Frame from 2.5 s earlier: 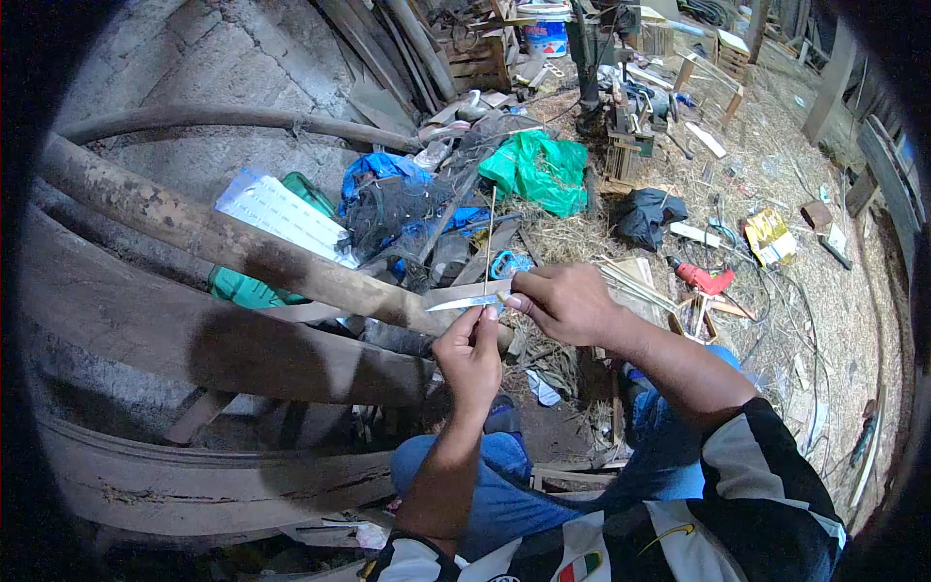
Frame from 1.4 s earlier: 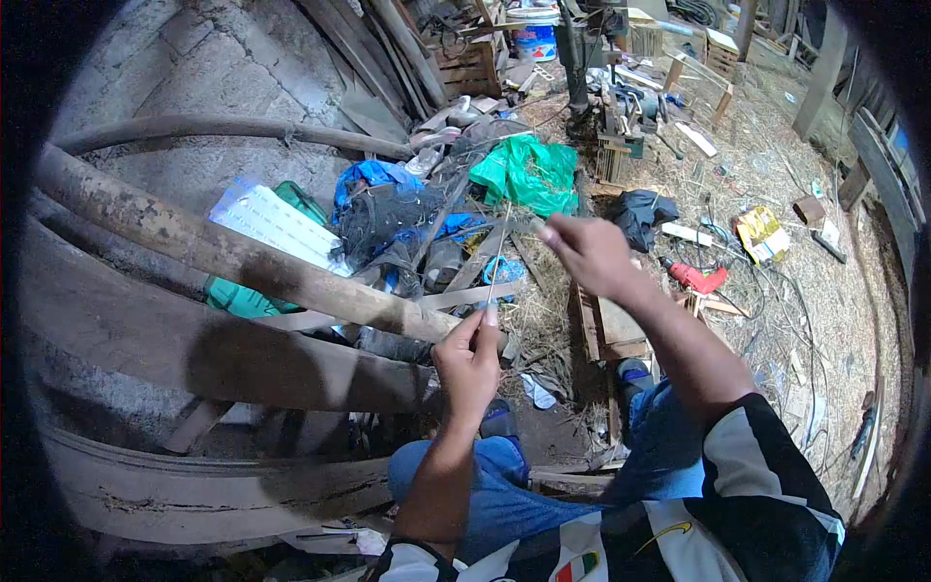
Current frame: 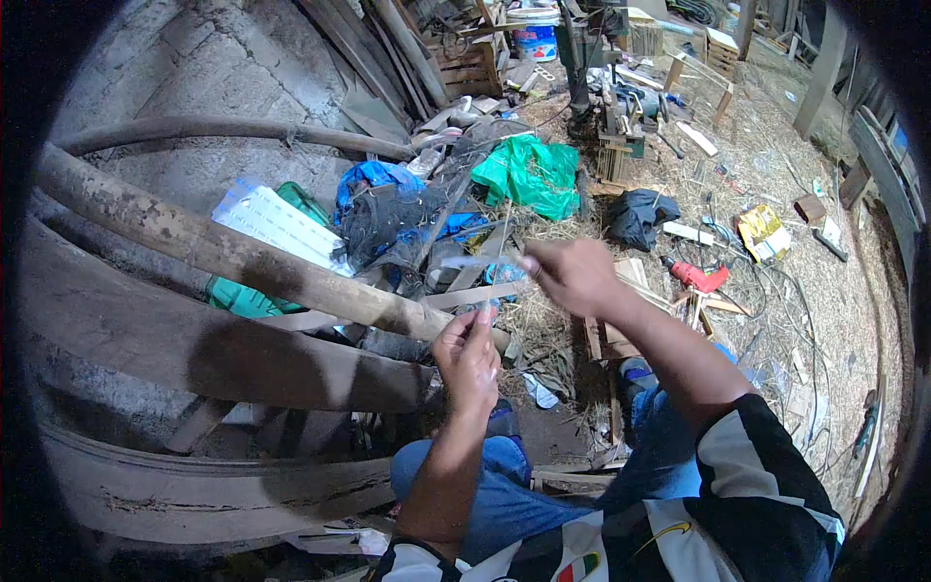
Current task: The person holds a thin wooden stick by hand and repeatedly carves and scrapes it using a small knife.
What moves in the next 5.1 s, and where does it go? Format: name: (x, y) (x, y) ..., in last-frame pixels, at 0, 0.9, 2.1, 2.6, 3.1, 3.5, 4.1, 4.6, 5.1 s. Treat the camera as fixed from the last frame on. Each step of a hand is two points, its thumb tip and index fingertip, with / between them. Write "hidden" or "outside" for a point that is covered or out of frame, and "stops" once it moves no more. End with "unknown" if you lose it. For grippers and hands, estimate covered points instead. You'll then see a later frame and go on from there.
small knife with dark handle: (499, 260) (504, 270) (544, 202) (506, 296) (507, 306) (566, 210) (501, 316) (497, 319) (515, 284)
thin wooden stick: (496, 268) (433, 279) (529, 287) (498, 287) (507, 284) (543, 311) (495, 307) (496, 297) (504, 296)
left hand: (481, 313)/(489, 311) (456, 304)/(459, 299) (500, 317)/(510, 330) (491, 311)/(506, 327) (500, 313)/(518, 327) (529, 335)/(548, 355) (482, 319)/(502, 325) (493, 322)/(510, 332) (498, 321)/(515, 338)
right hand: (526, 265)/(537, 259) (499, 293)/(506, 309) (542, 241)/(545, 253) (532, 297)/(544, 290) (533, 297)/(544, 288) (590, 225)/(595, 226) (521, 312)/(535, 302) (523, 315)/(537, 303) (545, 279)/(552, 275)

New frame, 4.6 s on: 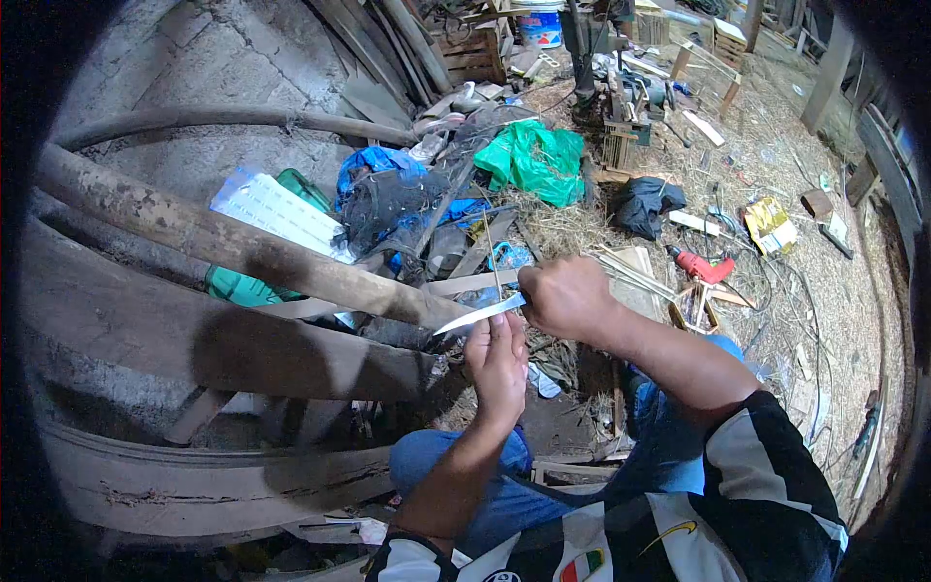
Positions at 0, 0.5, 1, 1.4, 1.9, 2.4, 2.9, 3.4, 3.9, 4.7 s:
small knife with dark handle: (499, 307) (517, 270) (538, 218) (481, 293) (483, 288) (517, 214) (513, 232) (486, 294) (518, 225) (535, 198)
thin wooden stick: (498, 284) (506, 282) (501, 304) (474, 283) (480, 269) (500, 269) (498, 266) (486, 263) (492, 270) (487, 262)
left hand: (494, 310)/(512, 320) (500, 308)/(517, 326) (491, 307)/(511, 317) (468, 302)/(490, 306) (483, 299)/(499, 300) (496, 309)/(508, 308) (494, 308)/(505, 306) (488, 303)/(495, 301) (489, 308)/(495, 301) (477, 305)/(498, 304)
right hand: (526, 303)/(540, 290) (549, 265)/(556, 262) (547, 229)/(568, 221) (517, 300)/(521, 281) (518, 298)/(525, 278) (550, 225)/(563, 221) (543, 242)/(554, 239) (521, 296)/(536, 283) (547, 239)/(556, 230) (552, 217)/(562, 224)

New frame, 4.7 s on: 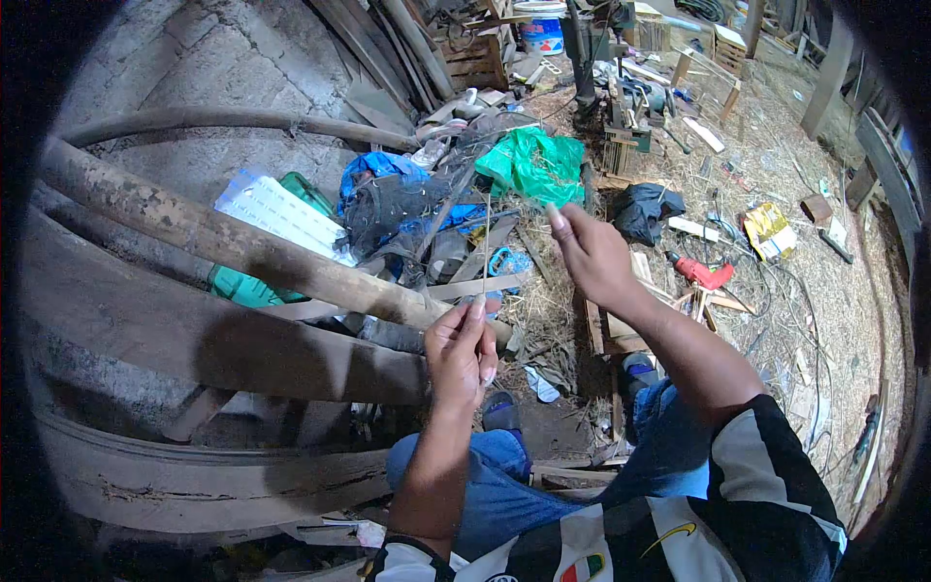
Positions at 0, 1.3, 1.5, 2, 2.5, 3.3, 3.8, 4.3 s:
small knife with dark handle: (532, 202) (500, 262) (506, 240) (529, 198) (504, 240) (491, 272) (503, 256) (504, 251)
thin wooden stick: (486, 265) (496, 265) (503, 270) (521, 284) (503, 264) stops
right hand: (549, 221)/(559, 228) (528, 265)/(535, 255) (537, 243)/(549, 238) (531, 234)/(541, 250) (533, 249)/(543, 252) (531, 261)/(539, 257) (528, 273)/(540, 265) (538, 251)/(553, 248)

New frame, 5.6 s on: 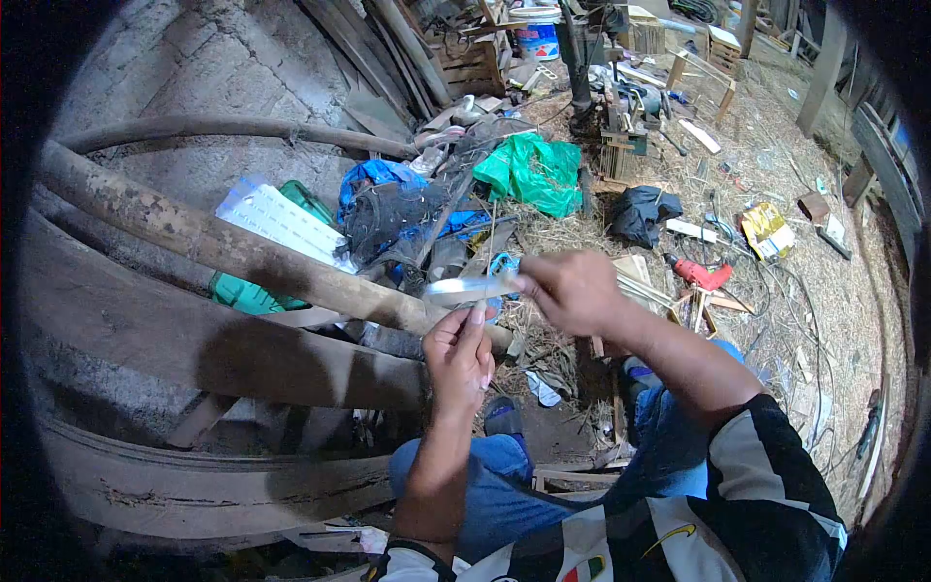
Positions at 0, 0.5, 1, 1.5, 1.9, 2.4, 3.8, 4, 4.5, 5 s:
small knife with dark handle: (492, 287) (495, 266) (517, 221) (543, 191) (520, 206) (489, 272) (479, 302) (510, 266) (564, 195) (562, 182)
thin wooden stick: (489, 265) (498, 264) (507, 267) (533, 272) (510, 273) (489, 267) (414, 288) (448, 305) (487, 274) (531, 275)
left hand: (477, 309)/(492, 312) (488, 310)/(497, 309) (496, 315)/(505, 313) (514, 319)/(521, 322) (506, 313)/(514, 314) (482, 313)/(494, 309) (426, 300)/(434, 300) (422, 305)/(432, 303) (411, 316)/(417, 308) (503, 333)/(501, 329)
right hand: (517, 286)/(534, 277) (524, 272)/(535, 270) (542, 232)/(551, 234) (542, 221)/(548, 237) (541, 225)/(540, 232) (525, 275)/(527, 264) (481, 344)/(490, 348) (495, 306)/(503, 320) (540, 227)/(547, 246) (543, 211)/(558, 237)

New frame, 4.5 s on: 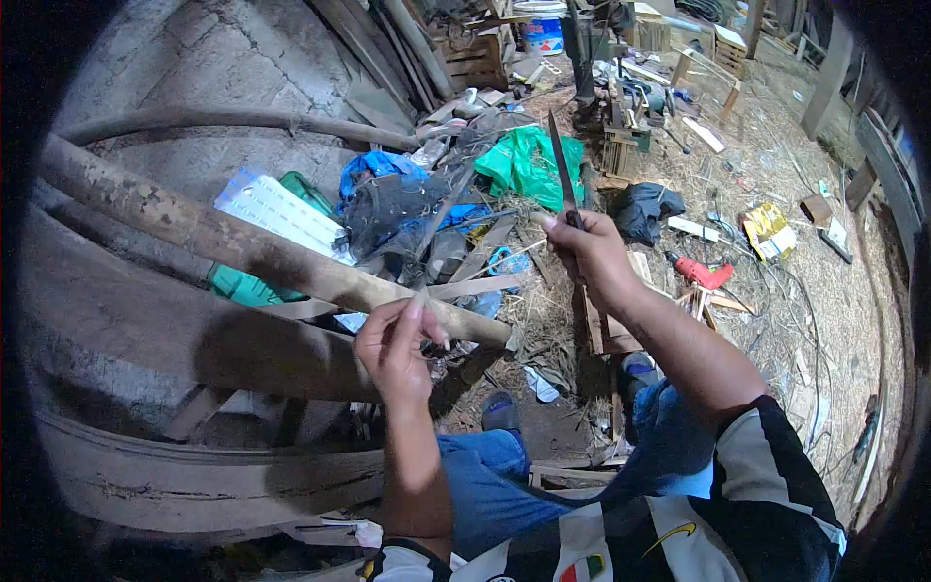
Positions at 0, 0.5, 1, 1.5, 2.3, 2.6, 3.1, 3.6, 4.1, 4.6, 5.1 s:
small knife with dark handle: (567, 189) (566, 176) (549, 183) (469, 309) (516, 209) (527, 198) (476, 300) (484, 287) (486, 282) (496, 250) (503, 237)
thin wooden stick: (487, 268) (532, 270) (516, 251) (482, 236) (494, 243) (502, 244) (480, 238) (487, 240) (488, 241) (497, 247) (505, 252)
left hand: (409, 310)/(416, 302) (502, 328)/(501, 325) (491, 323)/(500, 323) (468, 321)/(473, 307) (477, 321)/(480, 305) (483, 320)/(487, 305) (475, 311)/(473, 303) (480, 309)/(478, 299) (481, 307)/(481, 298) (490, 311)/(488, 301) (493, 311)/(493, 302)
right hand: (542, 221)/(549, 241) (545, 205)/(560, 231) (563, 205)/(557, 226) (510, 316)/(521, 298) (548, 219)/(553, 219) (553, 205)/(563, 213) (510, 308)/(523, 295) (517, 293)/(524, 279) (522, 281)/(529, 269) (530, 255)/(538, 247) (540, 233)/(551, 228)

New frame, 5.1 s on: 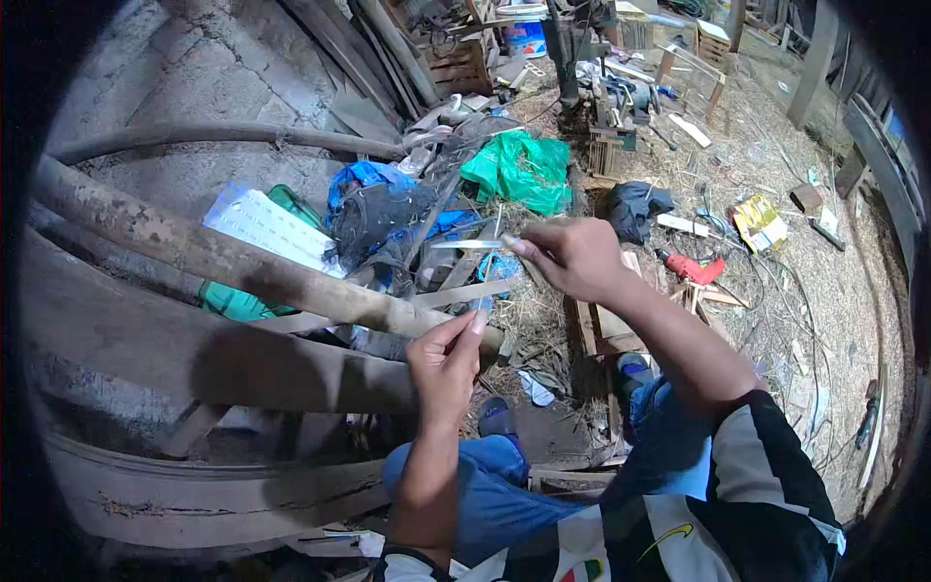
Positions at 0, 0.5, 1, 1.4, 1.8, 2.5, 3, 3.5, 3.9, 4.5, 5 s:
small knife with dark handle: (487, 244) (525, 189) (463, 299) (479, 268) (487, 247) (523, 199) (510, 215) (469, 290) (494, 240) (492, 233) (471, 291)
thin wooden stick: (489, 259) (488, 254) (461, 243) (472, 253) (474, 256) (504, 275) (492, 251) (475, 248) (485, 252) (503, 256) (475, 244)
left hand: (480, 319)/(479, 310) (474, 321)/(474, 313) (459, 317)/(451, 308) (464, 321)/(463, 312) (469, 320)/(468, 311) (499, 323)/(490, 312) (482, 321)/(482, 308) (457, 320)/(465, 307) (463, 321)/(473, 307) (497, 325)/(502, 311) (466, 317)/(474, 303)
right hand: (524, 239)/(535, 232) (546, 198)/(560, 207) (496, 307)/(505, 292) (504, 274)/(511, 264) (520, 255)/(529, 250) (513, 232)/(517, 242) (519, 234)/(521, 243) (503, 291)/(505, 276) (520, 245)/(528, 241) (507, 259)/(518, 260) (503, 289)/(504, 276)

